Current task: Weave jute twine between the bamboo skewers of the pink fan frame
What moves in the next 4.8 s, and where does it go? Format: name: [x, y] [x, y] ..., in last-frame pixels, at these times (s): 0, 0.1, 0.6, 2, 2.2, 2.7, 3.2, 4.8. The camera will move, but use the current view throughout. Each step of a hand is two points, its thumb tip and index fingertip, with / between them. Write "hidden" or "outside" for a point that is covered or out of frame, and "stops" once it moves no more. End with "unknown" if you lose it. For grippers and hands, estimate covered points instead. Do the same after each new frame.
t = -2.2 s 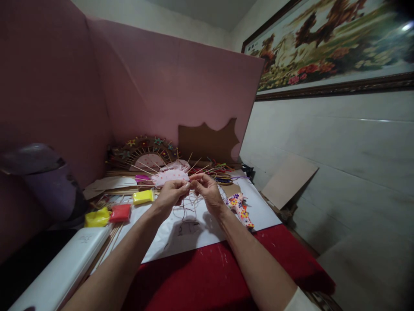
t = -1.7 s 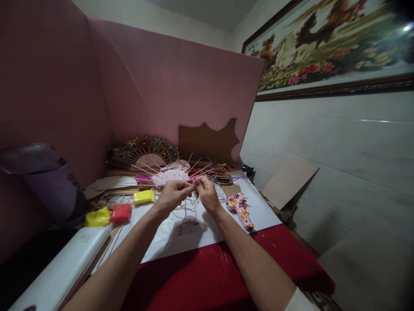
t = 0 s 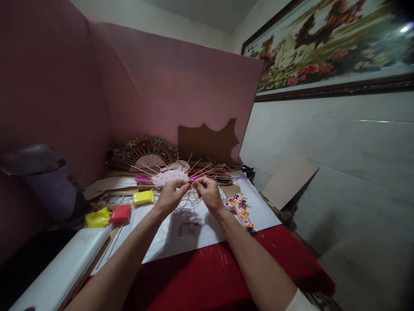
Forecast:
left hand: [194, 184]/[191, 190] [193, 185]/[189, 189] [193, 190]/[191, 192] [191, 190]/[187, 197] [189, 184]/[184, 190] [185, 184]/[184, 189] [184, 189]/[183, 201] [176, 187]/[175, 179]
right hand: [192, 180]/[194, 186] [194, 179]/[195, 185] [195, 178]/[196, 184] [192, 182]/[192, 188] [193, 180]/[192, 185] [192, 181]/[191, 186] [195, 179]/[197, 183] [202, 174]/[206, 182]

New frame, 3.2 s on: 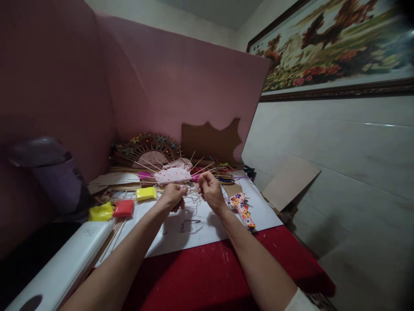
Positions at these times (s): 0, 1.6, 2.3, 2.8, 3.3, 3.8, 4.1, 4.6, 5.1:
jute twine: [193, 200] [194, 201] [202, 201] [202, 197] [203, 197] [203, 199] [196, 203] stops
left hand: [187, 187]/[185, 198] [179, 184]/[179, 176] [196, 194]/[202, 190] [196, 193]/[198, 194] [202, 195]/[204, 195] [202, 193]/[204, 197] [199, 188]/[194, 191] [192, 189]/[189, 190] [196, 190]/[196, 196]
right hand: [199, 176]/[200, 181] [205, 171]/[209, 180] [203, 173]/[204, 180] [202, 173]/[203, 180] [202, 174]/[203, 181] [201, 175]/[203, 183] [200, 176]/[202, 183] [198, 176]/[199, 183] [198, 177]/[199, 181]

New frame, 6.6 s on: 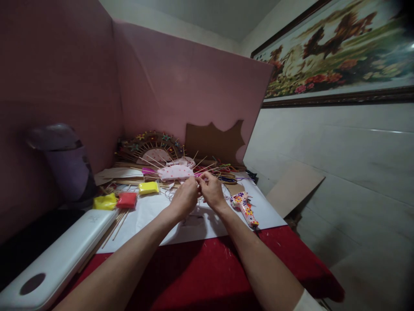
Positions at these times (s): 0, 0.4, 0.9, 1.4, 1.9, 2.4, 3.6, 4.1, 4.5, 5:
jute twine: [199, 200] [197, 203] [196, 201] [192, 196] [187, 200] [192, 195] [194, 197] [193, 198] [191, 199] [190, 199]
left hand: [196, 191]/[197, 185] [196, 187]/[200, 189] [202, 185]/[203, 188] [198, 178]/[194, 182] [193, 175]/[190, 175] [193, 177]/[188, 175] [198, 177]/[192, 177] [197, 178]/[195, 177] [196, 175]/[193, 182] [192, 178]/[189, 180]
right hand: [198, 177]/[198, 182] [198, 176]/[199, 181] [200, 174]/[200, 178] [197, 175]/[197, 180] [187, 187]/[191, 192] [196, 172]/[194, 179] [193, 178]/[194, 182] [196, 176]/[197, 179] [195, 180]/[192, 184] [194, 180]/[189, 181]

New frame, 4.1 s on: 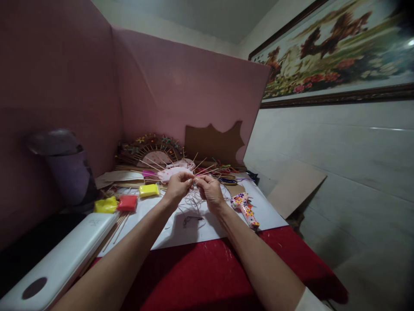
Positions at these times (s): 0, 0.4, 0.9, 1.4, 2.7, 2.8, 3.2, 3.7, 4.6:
jute twine: [193, 200] [191, 201] [190, 201] [192, 200] [183, 197] [183, 197] [184, 196] [190, 198] [190, 198]
left hand: [197, 180]/[194, 179] [196, 177]/[193, 183] [191, 180]/[189, 182] [194, 181]/[190, 181] [184, 180]/[179, 178] [184, 180]/[179, 178] [187, 179]/[184, 179] [178, 174]/[174, 172] [195, 178]/[188, 177]
right hand: [196, 178]/[197, 181] [194, 182]/[192, 186] [194, 182]/[189, 183] [192, 183]/[192, 185] [186, 194]/[187, 196] [187, 195]/[187, 197] [192, 193]/[187, 194] [201, 173]/[200, 184] [191, 185]/[194, 189]

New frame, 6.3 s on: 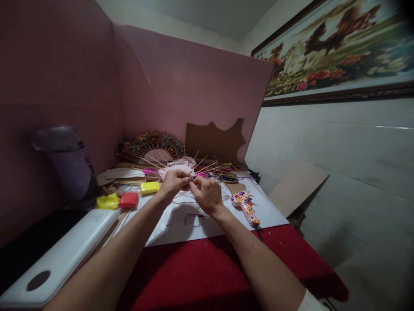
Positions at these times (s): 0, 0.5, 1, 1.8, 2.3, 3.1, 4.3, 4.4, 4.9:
left hand: [197, 179]/[193, 180] [195, 180]/[191, 178] [193, 174]/[189, 176] [191, 177]/[188, 178] [191, 176]/[187, 176] [202, 179]/[197, 183] [196, 182]/[195, 182] [195, 183]/[195, 183] [189, 179]/[183, 185]
right hand: [192, 182]/[193, 185] [194, 179]/[196, 183] [192, 183]/[194, 187] [195, 177]/[199, 183] [190, 178]/[192, 189] [197, 174]/[201, 182] [196, 176]/[199, 178] [197, 175]/[199, 178] [199, 171]/[203, 177]

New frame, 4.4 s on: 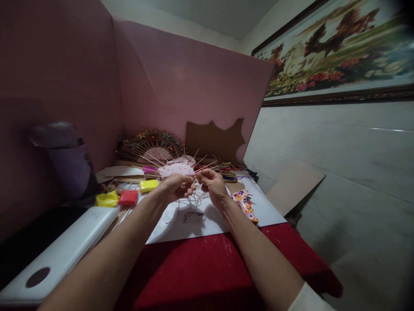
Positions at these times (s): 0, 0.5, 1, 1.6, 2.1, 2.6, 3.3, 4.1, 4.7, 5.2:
left hand: [195, 182]/[195, 182] [189, 177]/[183, 183] [206, 184]/[197, 178] [194, 175]/[189, 176] [185, 171]/[183, 172] [193, 180]/[196, 184] [201, 176]/[201, 182] [203, 176]/[197, 184] stops

